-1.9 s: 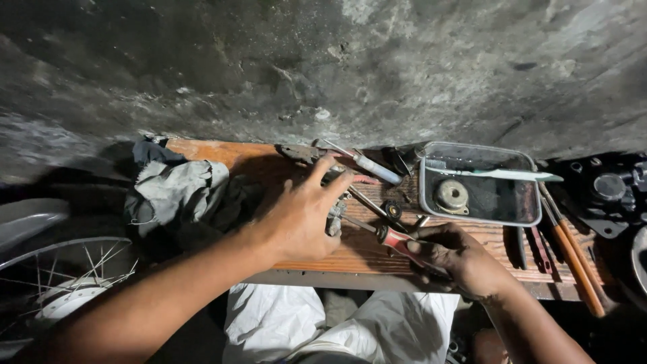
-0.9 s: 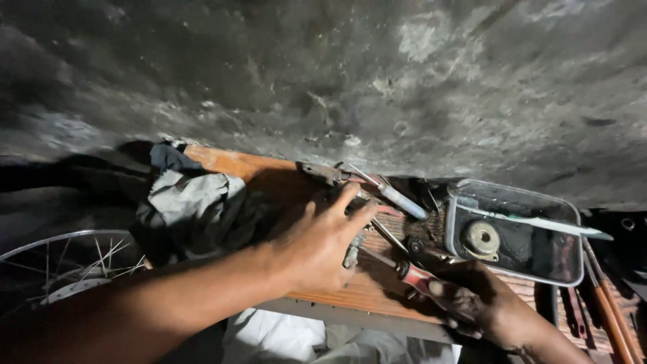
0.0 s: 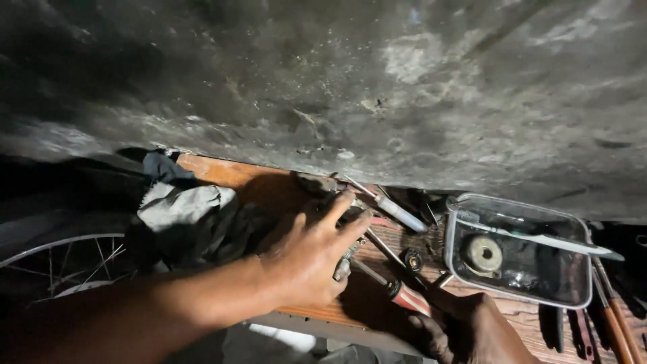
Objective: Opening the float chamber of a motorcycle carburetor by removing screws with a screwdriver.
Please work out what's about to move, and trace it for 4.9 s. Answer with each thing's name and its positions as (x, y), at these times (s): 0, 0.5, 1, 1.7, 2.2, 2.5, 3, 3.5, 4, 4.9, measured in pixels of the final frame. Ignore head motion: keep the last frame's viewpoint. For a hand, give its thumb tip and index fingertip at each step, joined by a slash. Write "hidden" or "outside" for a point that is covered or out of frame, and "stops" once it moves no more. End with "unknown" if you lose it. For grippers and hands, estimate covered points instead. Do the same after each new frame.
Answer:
metal motorcycle carburetor: (345, 248) (343, 249) (334, 242) (328, 239) (322, 251) (317, 255) (323, 264) (329, 262) (332, 256) (337, 246)
large red and black handled screwdriver: (406, 297) (406, 298) (447, 314) (529, 290) (438, 248) (394, 270) (401, 264) (399, 284) (382, 275) (356, 271)
left hand: (337, 273)/(368, 214) (339, 280)/(372, 220) (334, 284)/(349, 210) (321, 268)/(318, 194) (319, 263)/(316, 199) (319, 268)/(310, 203) (321, 275)/(327, 214) (334, 267)/(327, 215) (331, 260)/(326, 214) (335, 247)/(331, 205)
right hand: (442, 304)/(434, 295) (439, 341)/(422, 299) (453, 350)/(471, 319) (540, 330)/(623, 304) (456, 238)/(505, 168) (476, 285)/(457, 202) (479, 285)/(459, 202) (456, 286)/(443, 230) (458, 262)/(426, 222) (420, 277)/(406, 244)

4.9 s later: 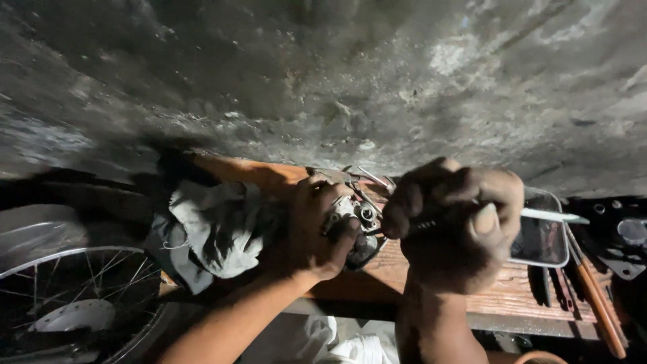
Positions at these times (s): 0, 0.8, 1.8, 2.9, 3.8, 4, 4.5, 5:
metal motorcycle carburetor: (355, 226) (353, 228) (352, 231) (353, 232) (354, 232) (351, 231) (340, 229) (336, 225)
large red and black handled screwdriver: (420, 222) (419, 215) (423, 216) (426, 222) (426, 221) (484, 223) (486, 221) (468, 212)
left hand: (353, 228)/(346, 190) (348, 228)/(341, 190) (332, 225)/(343, 191) (331, 229)/(343, 197) (337, 223)/(348, 190) (340, 223)/(344, 192) (320, 215)/(336, 188) (314, 202)/(317, 191)
right hand: (483, 213)/(457, 196) (478, 207)/(451, 172) (488, 217)/(465, 178) (487, 229)/(466, 183) (481, 232)/(468, 177) (546, 223)/(546, 178) (534, 208)/(514, 166) (486, 210)/(460, 173)

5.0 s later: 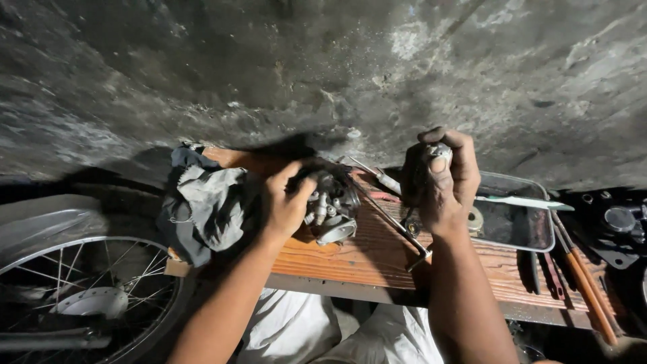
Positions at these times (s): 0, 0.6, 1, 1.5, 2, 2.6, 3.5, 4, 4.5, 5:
metal motorcycle carburetor: (328, 205) (328, 208) (329, 211) (335, 202) (343, 207) (340, 213) (338, 214) (340, 215) (337, 210) (323, 189)
large red and black handled screwdriver: (430, 170) (422, 162) (420, 165) (427, 162) (437, 162) (434, 168) (430, 169) (430, 170) (407, 174) (377, 189)
left hand: (306, 185)/(309, 175) (332, 180)/(315, 170) (338, 191)/(319, 175) (339, 196)/(332, 163) (342, 212)/(337, 179) (337, 234)/(343, 189) (338, 237)/(343, 190) (342, 240)/(342, 190) (338, 230)/(335, 184) (315, 184)/(311, 156)
right hand: (440, 163)/(423, 140) (430, 157)/(415, 138) (421, 160)/(410, 141) (428, 160)/(416, 139) (451, 160)/(431, 135) (459, 158)/(438, 138) (459, 163)/(436, 138) (454, 159)/(435, 140) (418, 154)/(401, 151) (360, 207)/(353, 186)

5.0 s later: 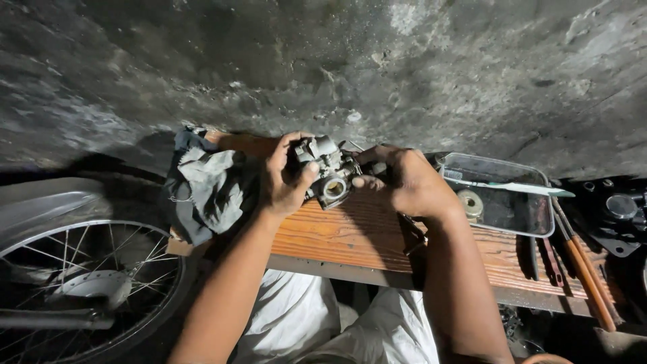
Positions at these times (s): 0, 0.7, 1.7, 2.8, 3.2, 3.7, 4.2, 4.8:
metal motorcycle carburetor: (326, 169) (341, 182) (361, 213) (370, 218) (373, 219) stops
large red and black handled screwdriver: (380, 170) (428, 148) (454, 195) (463, 207) (469, 207) (468, 218) (465, 194) (479, 194)
left hand: (318, 163)/(314, 136) (348, 195)/(333, 158) (366, 232)/(366, 184) (382, 243)/(370, 183) (390, 247)/(372, 187) (381, 247)/(378, 192) (381, 252)/(382, 191) (387, 253)/(389, 194)
right hand: (363, 188)/(356, 167) (409, 136)/(407, 125) (544, 180)/(506, 169) (577, 207)/(524, 190) (591, 206)/(531, 182) (568, 213)/(505, 221) (545, 192)/(523, 178) (577, 198)/(541, 191)

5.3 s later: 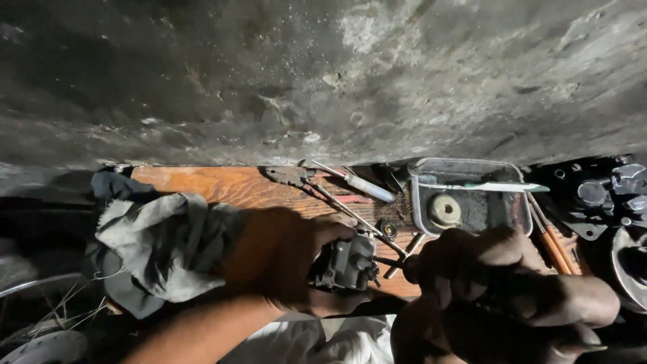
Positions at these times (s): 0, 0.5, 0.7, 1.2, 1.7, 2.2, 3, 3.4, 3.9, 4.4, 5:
metal motorcycle carburetor: (346, 264) (347, 261) (340, 260) (328, 244) (337, 258) (338, 262) (340, 258) stops
large red and black handled screwdriver: (450, 278) (417, 261) (411, 259) (495, 291) (474, 273) (435, 252) (452, 255) (446, 252) (447, 269) (448, 253) (443, 259)
left hand: (358, 303)/(357, 243) (345, 307)/(355, 236) (348, 299)/(357, 247) (348, 283)/(335, 219) (359, 287)/(349, 233) (362, 293)/(349, 237) (355, 287)/(345, 229) (353, 286)/(344, 230) stops
right hand: (499, 293)/(470, 307) (475, 220)/(463, 228) (501, 245)/(480, 243) (551, 299)/(475, 272) (554, 239)/(478, 247) (496, 281)/(462, 197) (483, 280)/(480, 202) (478, 280)/(494, 213) (467, 307)/(495, 236) (451, 280)/(494, 204) (461, 285)/(495, 220)

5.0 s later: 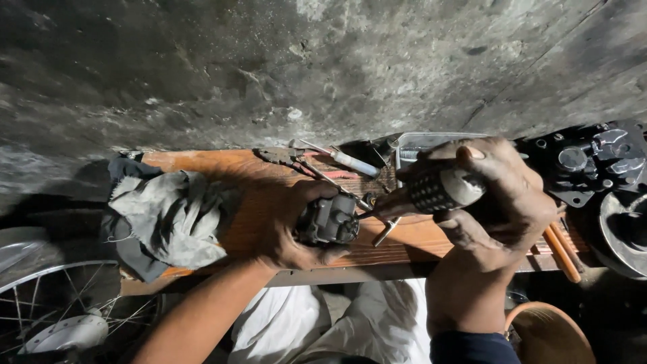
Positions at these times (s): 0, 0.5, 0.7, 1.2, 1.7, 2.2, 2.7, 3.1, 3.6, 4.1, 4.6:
right hand: (435, 219)/(460, 152) (442, 211)/(461, 155) (433, 245)/(463, 171) (435, 226)/(467, 159) (435, 228)/(470, 161) (432, 241)/(465, 161) (457, 224)/(467, 172) (439, 217)/(473, 147) (439, 225)/(468, 168) (439, 236)/(462, 166) (450, 224)/(470, 165)

